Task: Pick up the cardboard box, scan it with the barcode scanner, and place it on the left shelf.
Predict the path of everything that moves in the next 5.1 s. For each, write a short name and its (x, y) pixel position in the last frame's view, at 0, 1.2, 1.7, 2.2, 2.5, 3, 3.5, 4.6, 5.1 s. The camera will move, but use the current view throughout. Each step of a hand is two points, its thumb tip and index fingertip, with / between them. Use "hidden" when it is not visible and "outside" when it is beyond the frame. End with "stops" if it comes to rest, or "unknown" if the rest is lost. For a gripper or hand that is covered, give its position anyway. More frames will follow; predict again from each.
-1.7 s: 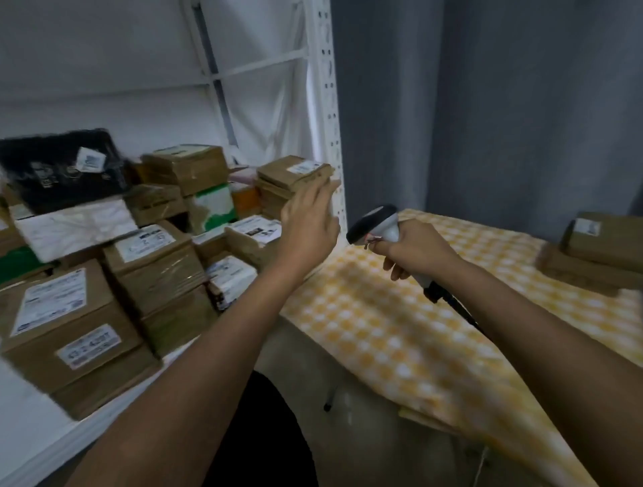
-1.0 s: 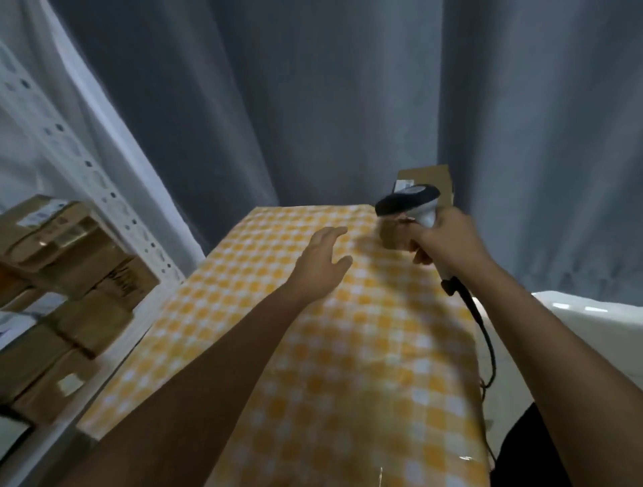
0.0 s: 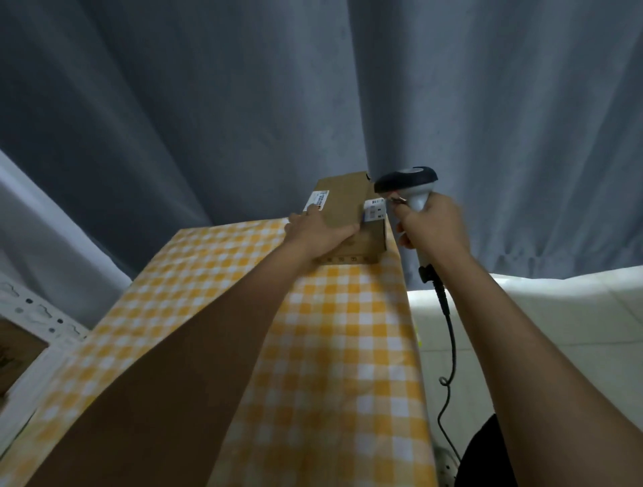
black and grey barcode scanner: (411, 187) (291, 255) (291, 263) (285, 265) (282, 270) (282, 278) (284, 276) (181, 284) (52, 310)
flat cardboard box with white label: (339, 204) (236, 278) (255, 311) (251, 314) (247, 315) (242, 310) (241, 310) (143, 361) outside
left hand: (356, 222)/(313, 206) (206, 306)/(199, 299) (232, 345)/(191, 312) (204, 341)/(193, 315) (203, 341)/(203, 315) (205, 339)/(203, 314) (204, 338)/(201, 315) (45, 389)/(37, 370) outside
right hand: (391, 197)/(399, 214) (287, 276)/(299, 286) (284, 281)/(299, 291) (278, 284)/(299, 302) (279, 294)/(292, 313) (280, 303)/(293, 322) (283, 302)/(293, 320) (174, 312)/(197, 332) (43, 348)/(78, 349)

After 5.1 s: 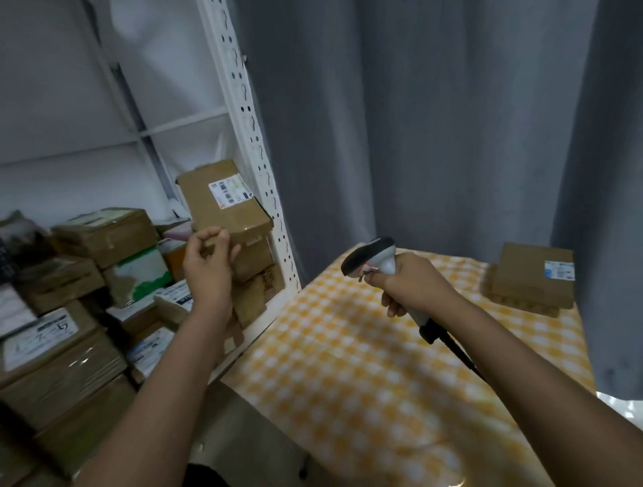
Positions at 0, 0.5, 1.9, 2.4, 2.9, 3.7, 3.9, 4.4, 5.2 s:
black and grey barcode scanner: (374, 258) (368, 265) (606, 274) outside (634, 278) (548, 288) (527, 293) (517, 295) (519, 294)
flat cardboard box with white label: (225, 204) (221, 215) hidden hidden hidden hidden (219, 215) stops
plain cardboard box with blue-white label: (535, 274) (535, 274) (535, 274) (539, 268) (517, 263) (451, 318) (443, 325) (443, 319) (433, 293)
left hand: (224, 232)/(222, 231) (221, 228)/(221, 219) (498, 296)/(470, 290) (581, 301)/(524, 276) (559, 289)/(491, 270) (445, 365)/(416, 312) (431, 347)/(394, 305) (414, 318)/(406, 309) (400, 291)/(394, 283)
right hand: (367, 274)/(373, 283) (362, 280)/(370, 291) (585, 280)/(591, 302) (628, 280)/(635, 302) (611, 283)/(615, 302) (533, 296)/(538, 309) (511, 300)/(519, 318) (505, 305)/(514, 326) (509, 308)/(516, 324)

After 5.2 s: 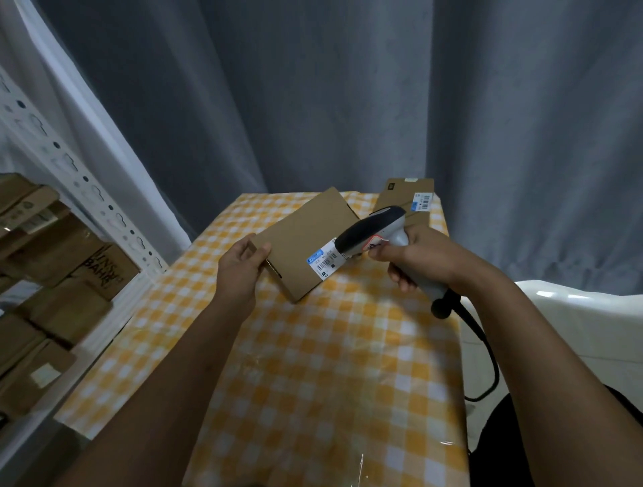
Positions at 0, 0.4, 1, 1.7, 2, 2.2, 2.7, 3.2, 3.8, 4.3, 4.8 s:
black and grey barcode scanner: (378, 231) (383, 233) (371, 238) (114, 285) (70, 316) (72, 323) (98, 314) (212, 284) (441, 203) (483, 190) (467, 192)
plain cardboard box with blue-white label: (306, 243) (307, 242) (303, 257) (76, 236) outside outside outside outside stops
printed cardboard box with black logo: (407, 199) (407, 199) (407, 199) (407, 199) (407, 199) (407, 199) (407, 199) (407, 199) (407, 199) (405, 203) (383, 235)
left hand: (267, 249)/(263, 240) (268, 248)/(263, 239) (256, 261)/(258, 262) outside outside outside outside (144, 329)/(150, 312) (364, 251)/(360, 241) (435, 231)/(399, 210) (376, 274)/(361, 233)
right hand: (370, 249)/(378, 265) (377, 252)/(392, 273) (363, 254)/(375, 275) (103, 315)/(131, 320) (60, 351)/(96, 354) (65, 359)/(100, 357) (89, 349)/(122, 341) (207, 310)/(229, 310) (424, 217)/(431, 232) (462, 201)/(468, 213) (446, 204)/(448, 217)

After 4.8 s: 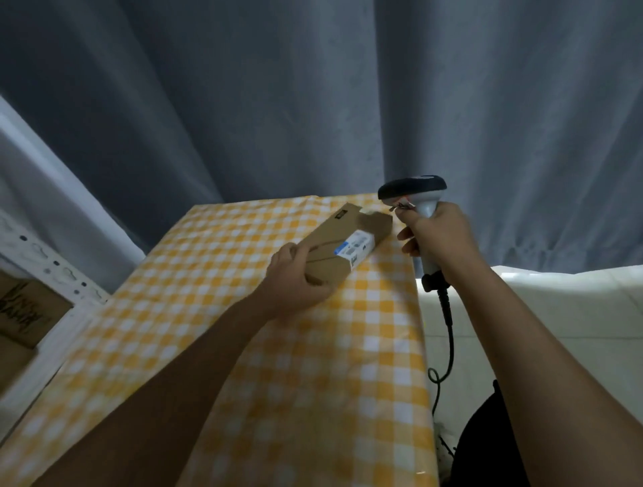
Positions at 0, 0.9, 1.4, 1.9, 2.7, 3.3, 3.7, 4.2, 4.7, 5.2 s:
black and grey barcode scanner: (418, 194) (340, 239) (311, 267) (182, 268) (171, 286) (177, 281) (106, 256) (31, 345) (33, 365) (174, 325)
printed cardboard box with black logo: (342, 241) (293, 301) (237, 311) (173, 324) (140, 327) (164, 347) (4, 365) outside outside outside
left hand: (335, 286)/(317, 242) (273, 357)/(244, 283) (196, 341)/(204, 324) (104, 355)/(107, 337) (89, 351)/(93, 341) (87, 359)/(102, 351) outside outside outside outside
right hand: (398, 208)/(401, 221) (327, 254)/(339, 269) (307, 292)/(316, 300) (177, 303)/(201, 315) (167, 324)/(198, 333) (176, 317)/(201, 324) (104, 289)/(131, 300) (38, 376)/(69, 374) (39, 398)/(72, 388) (170, 351)/(195, 342)

